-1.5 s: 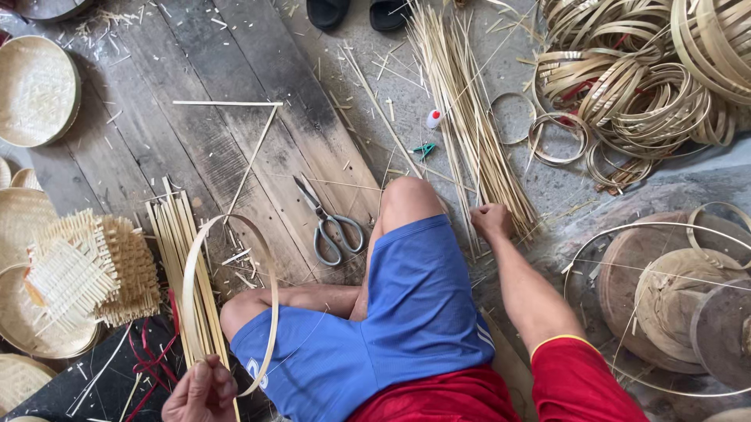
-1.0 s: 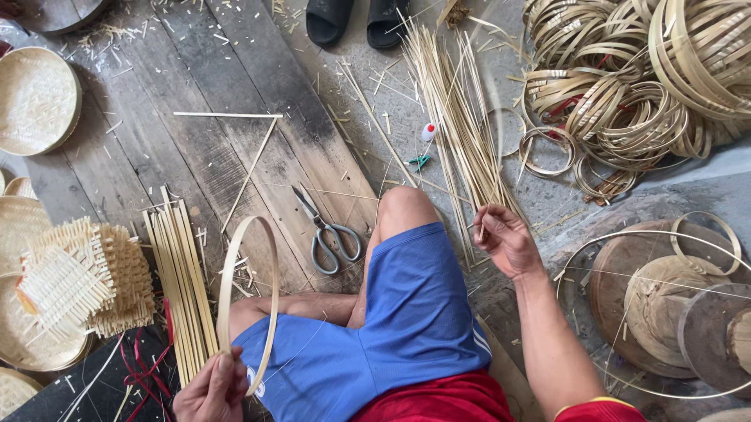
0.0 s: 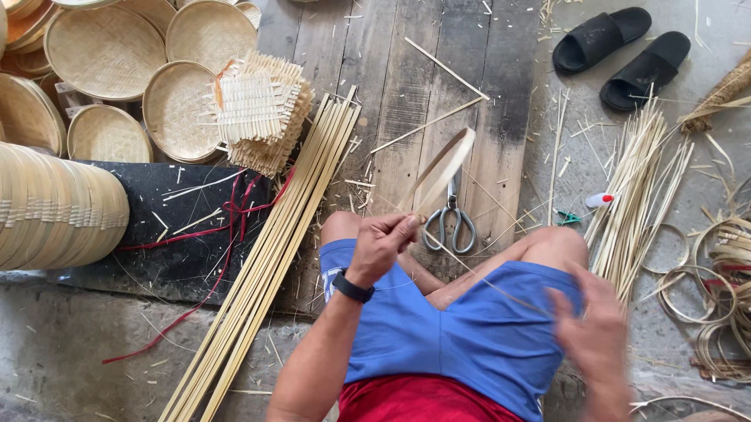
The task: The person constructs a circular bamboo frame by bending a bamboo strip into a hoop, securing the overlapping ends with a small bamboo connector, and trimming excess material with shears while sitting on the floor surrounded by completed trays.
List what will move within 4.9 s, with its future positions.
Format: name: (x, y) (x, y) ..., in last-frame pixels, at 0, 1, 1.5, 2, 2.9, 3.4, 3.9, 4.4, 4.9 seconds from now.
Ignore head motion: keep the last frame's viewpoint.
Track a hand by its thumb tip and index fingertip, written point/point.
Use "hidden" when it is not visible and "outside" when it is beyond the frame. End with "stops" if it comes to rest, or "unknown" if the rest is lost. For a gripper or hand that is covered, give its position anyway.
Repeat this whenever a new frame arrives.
bamboo hoop: (440, 176) (462, 217) (427, 216) (456, 200) (433, 247) (502, 266) (429, 216) (516, 275) (430, 211)
thin bamboo binding strip: (475, 272) (457, 255) (447, 245) (430, 247) (399, 255) (554, 267) (371, 197) (451, 236) (441, 220)
left hand: (414, 220)/(423, 224) (413, 251)/(422, 259) (427, 258)/(429, 253) (412, 232)/(419, 238) (431, 288)/(429, 289) (452, 295)/(458, 298) (427, 253)/(429, 255) (462, 304)/(463, 310) (398, 241)/(403, 239)
right hand: (551, 292)/(573, 267) (446, 249)/(445, 246) (461, 251)/(469, 232) (452, 286)/(447, 289) (432, 286)/(433, 272) (448, 229)/(443, 230) (426, 263)/(429, 250) (427, 239)/(422, 244) (405, 266)/(405, 259)

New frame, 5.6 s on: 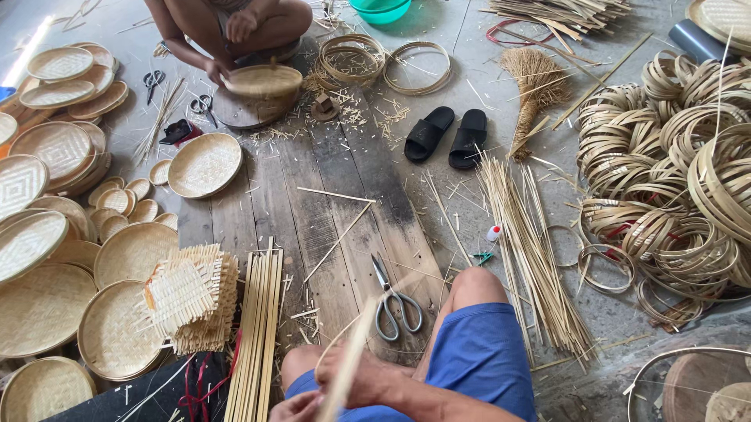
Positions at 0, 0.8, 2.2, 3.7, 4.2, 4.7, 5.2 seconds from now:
bamboo hoop: (349, 358) (295, 389) (360, 324) (381, 354) (350, 365) (395, 372) (397, 372)
thin bamboo binding strip: (370, 311) (346, 362) (358, 359) (378, 211) (384, 235) (392, 268) (399, 279)
left hand: (321, 399)/(326, 399) (329, 358)/(340, 368) (345, 320)/(345, 315) (351, 339)/(351, 342) (309, 335)/(321, 340) (326, 315)/(352, 355) (323, 314)/(340, 356)
right hand: (326, 389)/(326, 383) (343, 361)/(347, 358) (375, 394)/(394, 399) (397, 230)/(395, 236) (357, 315)/(352, 310) (357, 340)/(366, 332) (348, 344)/(362, 336)

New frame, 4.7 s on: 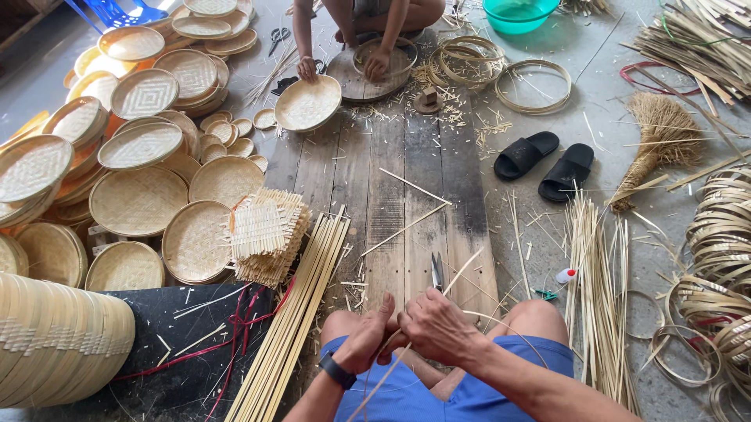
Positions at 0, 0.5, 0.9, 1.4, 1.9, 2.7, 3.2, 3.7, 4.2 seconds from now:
bamboo hoop: (452, 369) (453, 368) (422, 361) (392, 363) (331, 139) stops
thin bamboo binding strip: (460, 272) (465, 285) (404, 313) (403, 295) (446, 296) (550, 264) (654, 282) (444, 366) (462, 379)
flat bamboo strip hoop: hidden hidden hidden hidden hidden (440, 325) (476, 347) (430, 346) (438, 362)
left hand: (384, 293)/(396, 339) (382, 291)/(385, 335) (368, 311)/(369, 332) (317, 326)/(330, 332) (271, 410)/(264, 413) (310, 413)/(309, 413) (216, 399)/(210, 402) (391, 307)/(399, 314) (433, 336)/(427, 347)
right hand: (405, 327)/(416, 322) (397, 327)/(411, 325) (434, 302)/(440, 306) (438, 298)/(432, 302) (436, 288)/(431, 298) (523, 260)/(523, 254) (641, 256)/(662, 241) (467, 319)/(437, 306) (475, 347)/(453, 337)

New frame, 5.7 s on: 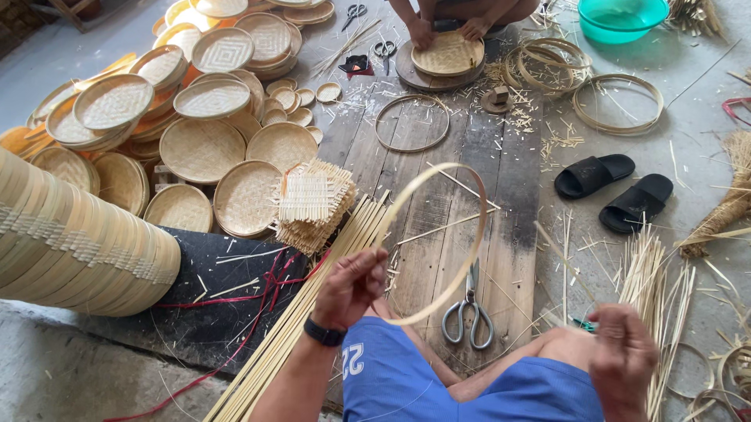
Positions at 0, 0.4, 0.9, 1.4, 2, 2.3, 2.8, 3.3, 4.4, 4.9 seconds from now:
thin bamboo binding strip: (569, 267) (540, 283) (499, 287) (462, 299) (456, 284) (459, 269) (482, 314) (469, 225) (461, 309) (504, 288)
flat bamboo strip hoop: (428, 244) (431, 228) (457, 215) (468, 234) (498, 278) (454, 272) (495, 287) (501, 302) (432, 279) (518, 321)
left hand: (366, 254)/(381, 254) (346, 235)/(362, 242) (415, 273)/(428, 276) (426, 286)/(436, 291) (457, 318)/(464, 316) (460, 317)/(467, 311) (449, 309)/(456, 319) (447, 333)/(455, 331) (436, 325)/(446, 320) (459, 369)/(464, 382)
right hand: (609, 306)/(592, 319) (542, 323)/(535, 306) (492, 324)/(494, 316) (485, 316)/(486, 314) (479, 294)/(486, 279) (463, 302)/(473, 294) (502, 323)/(497, 330) (461, 283)/(451, 288) (454, 342)/(454, 332) (458, 327)/(459, 322)

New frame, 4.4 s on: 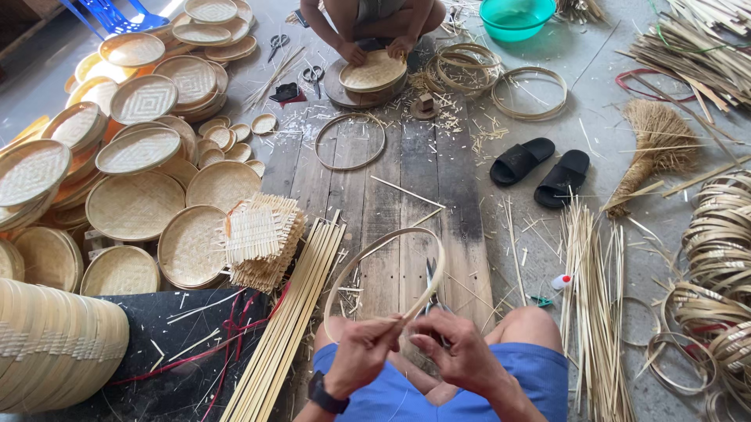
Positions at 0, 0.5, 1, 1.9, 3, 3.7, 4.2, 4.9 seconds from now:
thin bamboo binding strip: (417, 307) (453, 278) hidden hidden (404, 325) (389, 343) (363, 344) (392, 239)
flat bamboo strip hoop: (385, 285) (470, 306) (381, 277) (467, 364) (370, 358) (398, 297) (392, 297) (319, 279)
left hand: (398, 329)/(407, 322) (426, 367)/(433, 378) (401, 333)/(410, 323) (401, 330)/(401, 334) (398, 322)/(402, 335) (375, 310)/(373, 302) (354, 311)/(354, 303) (299, 279)/(314, 277)
right hand: (414, 342)/(413, 331) (420, 326)/(420, 321) (403, 341)/(403, 321) (406, 322)/(407, 322) (412, 332)/(418, 330) (403, 318)/(392, 334) (371, 404)/(389, 403) (424, 329)/(444, 313)

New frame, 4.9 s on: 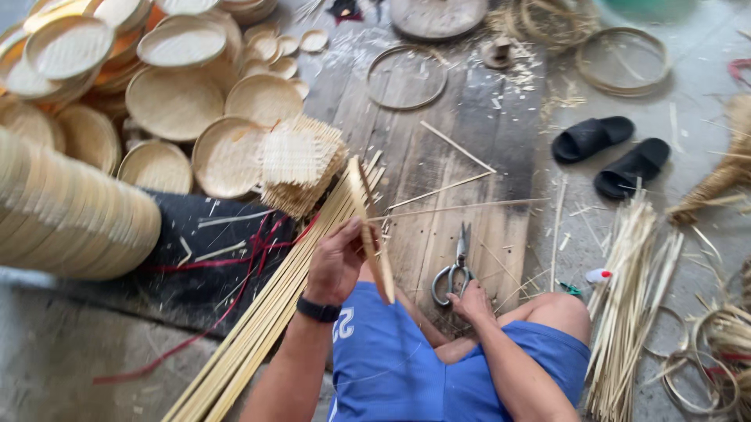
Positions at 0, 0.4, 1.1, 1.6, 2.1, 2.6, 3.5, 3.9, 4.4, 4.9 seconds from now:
thin bamboo binding strip: (458, 207) (460, 197) (498, 229) (514, 239) hidden hidden hidden (488, 276) (488, 276) (458, 281)
flat bamboo strip hoop: (371, 229) (383, 230) (420, 236) (441, 250) (374, 242) (461, 342) (477, 381) (476, 358) (443, 354) hidden
metal shears: (456, 268) (452, 276) (457, 307) (464, 319) (448, 282) (450, 273) stops
left hand: (351, 224)/(365, 225) (365, 238)/(371, 227) (398, 247)/(404, 240) (421, 254)/(423, 250) (346, 233)/(358, 235) (406, 269)/(415, 273) (439, 256)/(429, 304) (425, 272)/(422, 291) (375, 272)/(379, 276) (283, 332)/(268, 317)
right hand: (449, 297)/(473, 287) (446, 306)/(469, 297) (447, 332)/(469, 322) (454, 340)/(473, 342) (444, 310)/(469, 298) (485, 294)/(501, 255) (440, 297)/(453, 297) (514, 288)/(517, 308) (502, 289)/(499, 293) (421, 292)/(422, 287)

